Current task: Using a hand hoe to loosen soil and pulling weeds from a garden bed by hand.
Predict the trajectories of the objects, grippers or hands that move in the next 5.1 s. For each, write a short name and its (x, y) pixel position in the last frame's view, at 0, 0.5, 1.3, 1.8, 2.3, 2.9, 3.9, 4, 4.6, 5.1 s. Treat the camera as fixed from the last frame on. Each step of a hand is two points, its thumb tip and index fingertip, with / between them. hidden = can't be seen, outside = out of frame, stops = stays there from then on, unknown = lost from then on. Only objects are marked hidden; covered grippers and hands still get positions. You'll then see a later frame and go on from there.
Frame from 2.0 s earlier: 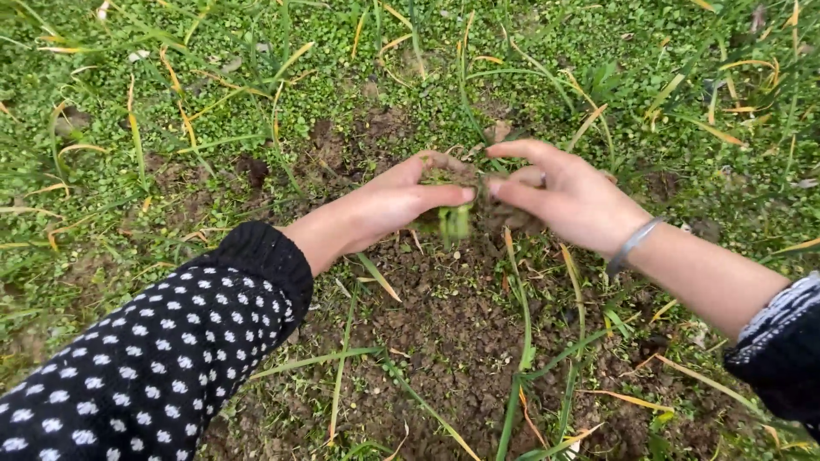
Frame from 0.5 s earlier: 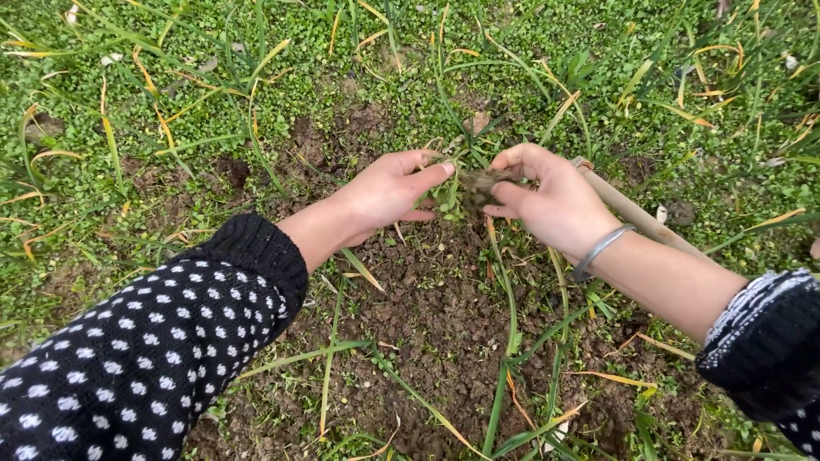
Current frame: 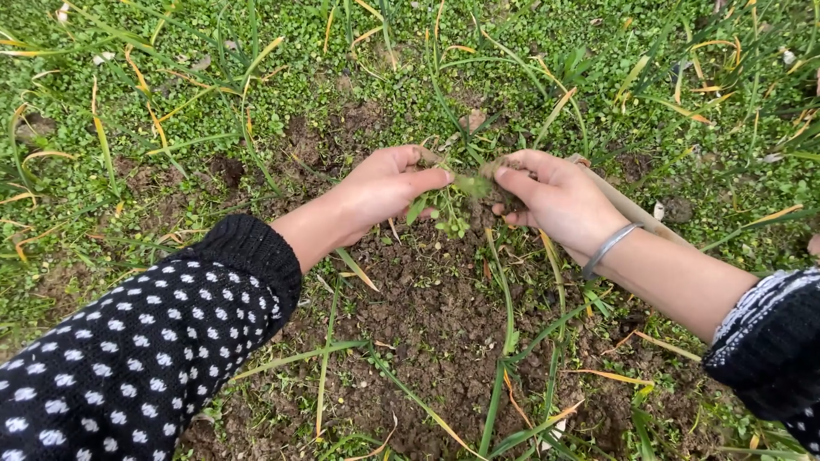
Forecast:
bunch of leafy green weeds: (448, 199) (432, 200) (395, 196) (386, 197) (386, 195) (414, 182) (411, 188) (414, 188) (397, 187) (395, 184)
clump of brown soil: (505, 187) (493, 201) (495, 193) (480, 196) (478, 207) (477, 212) (494, 204) (493, 213) hidden hidden
left hand: (443, 178)/(442, 171) (439, 190)/(444, 174) (411, 181)/(424, 163) (403, 183)/(417, 169) (402, 179)/(409, 164) (436, 186)/(438, 174) (430, 185)/(426, 184) (432, 187)/(430, 186) (412, 179)/(413, 174) (403, 182)/(405, 171)
right hand: (505, 174)/(489, 173) (477, 218)/(464, 197) (497, 178)/(466, 184) (473, 191)/(459, 195) (466, 188)/(448, 199) (461, 191)/(444, 191) (487, 182)/(476, 176) (474, 195)/(453, 171) (467, 201)/(461, 210) (471, 225)/(461, 212)

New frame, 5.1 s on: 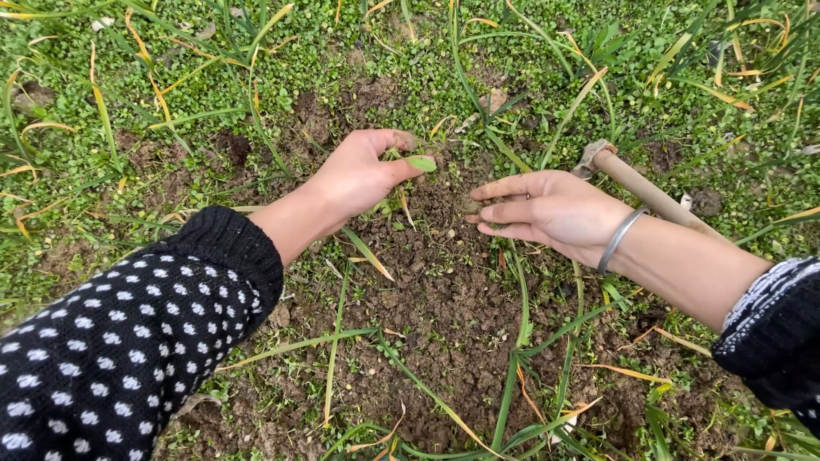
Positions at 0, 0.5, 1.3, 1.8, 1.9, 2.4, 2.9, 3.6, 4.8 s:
bunch of leafy green weeds: (410, 166) (415, 166) (424, 179) (429, 184) (429, 184) (423, 180) (414, 173) (400, 217) (552, 178)
left hand: (420, 164)/(421, 153) (430, 166)/(435, 154) (443, 180)/(450, 170) (457, 191)/(456, 184) (459, 189)/(460, 181) (449, 170)/(443, 155) (438, 172)/(429, 157) (449, 168)/(444, 175) (451, 124)/(490, 161)
right hand: (490, 213)/(478, 198) (478, 177)/(471, 186) (496, 185)/(489, 174) (485, 193)/(471, 177) (480, 198)/(472, 179) (479, 191)/(468, 187) (484, 225)/(471, 228) (475, 201)/(471, 184) (560, 163)/(553, 150)

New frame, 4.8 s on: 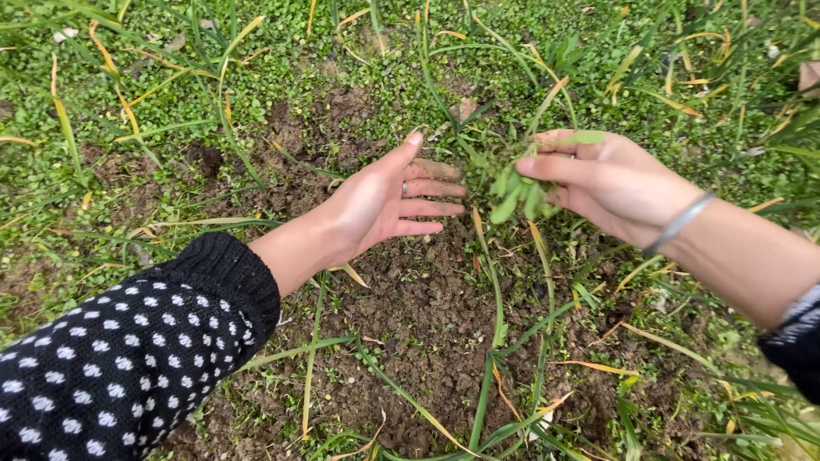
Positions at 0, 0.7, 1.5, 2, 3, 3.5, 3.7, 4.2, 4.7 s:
wooden-handled hand hoe: (615, 209) (615, 209) (615, 209) (615, 209) (634, 224) (600, 53) (466, 10) (429, 63) (491, 119)
bunch of leafy green weeds: (519, 186) outside outside outside hidden hidden hidden hidden hidden
left hand: (418, 136)/(460, 170) (760, 385)/(748, 429) (712, 445)/(694, 460) (716, 438)/outside (394, 241)/(406, 240) (440, 240)/(446, 243) (432, 233)/(428, 227) (398, 238)/(397, 236) (425, 252)/(420, 246)
right hand: (526, 172)/(519, 158) (808, 454)/outside outside outside (623, 255)/(637, 270) (584, 111)/(581, 119) (473, 35)/(476, 55) (428, 99)/(449, 110) (509, 139)/(525, 163)

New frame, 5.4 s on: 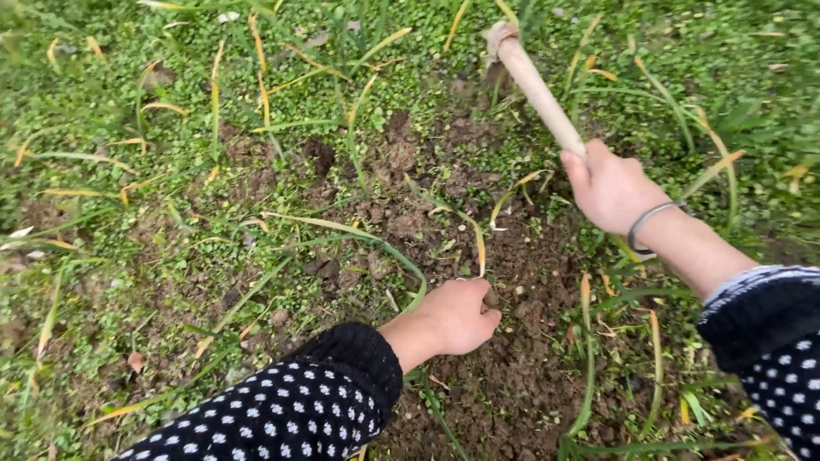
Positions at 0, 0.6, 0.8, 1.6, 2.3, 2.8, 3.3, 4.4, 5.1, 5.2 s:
wooden-handled hand hoe: (555, 118) (604, 210) (649, 168) (593, 191) (627, 208) (583, 279) (558, 239) (640, 162) (665, 185) (682, 169)
left hand: (499, 312)/(488, 303) (519, 335)/(509, 322) (511, 343)/(500, 321) (483, 357)/(469, 336) (484, 368)/(471, 342) (534, 305)/(506, 306) (586, 313)/(573, 309) (650, 241)/(632, 241) (686, 283)/(653, 276) (696, 268)/(669, 265)
right hand: (558, 158)/(578, 168) (627, 255)/(639, 282) (678, 215)/(696, 257) (611, 225)/(619, 252) (637, 253)/(644, 299) (585, 357)/(587, 359) (526, 385)/(519, 336) (587, 293)/(560, 307) (576, 330)/(556, 342) (599, 320)/(570, 301)

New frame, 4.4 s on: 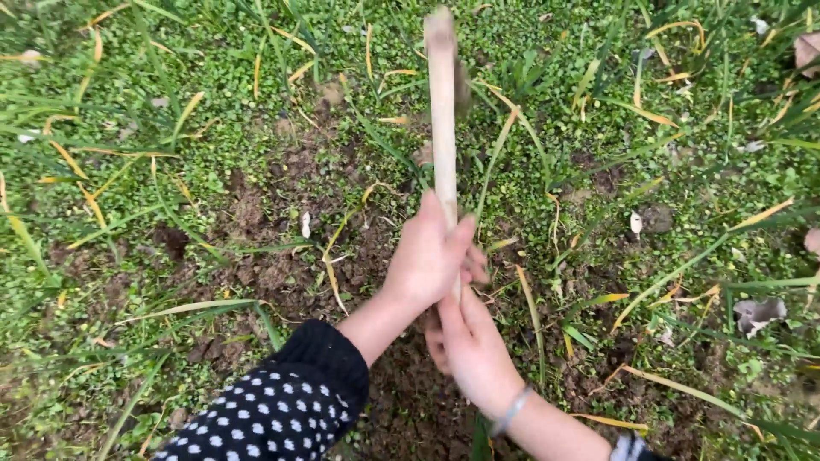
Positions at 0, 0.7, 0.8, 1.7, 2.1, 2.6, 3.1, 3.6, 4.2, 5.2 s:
wooden-handled hand hoe: (445, 147) (472, 160) (480, 141) (595, 164) (623, 152) (575, 169) (561, 190) (547, 229) (574, 242) (534, 162)
left hand: (473, 215)/(463, 219) (505, 244)/(483, 247) (512, 226)/(495, 230) (474, 258)/(455, 223) (482, 283)/(491, 260) (438, 298)/(464, 270) (416, 295)/(459, 253) (422, 296)/(470, 250) (436, 297)/(466, 255) (398, 245)/(405, 207)
right hand: (439, 283)/(424, 304) (445, 319)/(433, 337) (460, 301)/(438, 293) (568, 209)/(563, 209) (607, 151)/(602, 197) (568, 190)/(573, 224) (558, 208)/(560, 239) (540, 246)/(549, 270) (578, 262)/(578, 282) (535, 168)/(532, 205)

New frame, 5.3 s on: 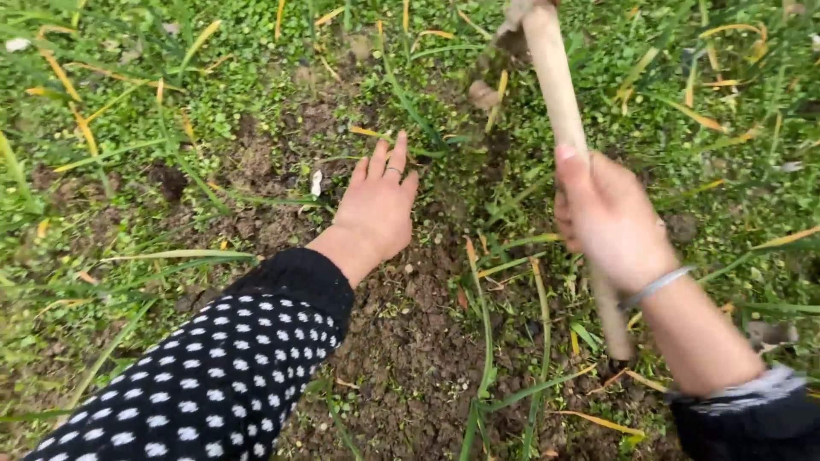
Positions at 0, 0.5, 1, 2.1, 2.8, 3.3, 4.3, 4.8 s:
wooden-handled hand hoe: (569, 134) (508, 208) (547, 218) (656, 187) (593, 280) (815, 296) (810, 260) (792, 172)
left hand: (403, 213)/(412, 178) (376, 220)/(380, 197) (393, 249)/(398, 220) (424, 308)/(476, 255) (434, 319)/(494, 288) (442, 324)/(506, 295) (446, 332)/(513, 299) (433, 327)/(506, 292)
right hand: (571, 152)/(551, 199) (510, 227)/(504, 254) (535, 221)/(552, 258) (648, 210)/(672, 252) (585, 286)/(599, 331) (807, 293)/(789, 333) (800, 248)/(768, 295) (785, 169)/(743, 213)

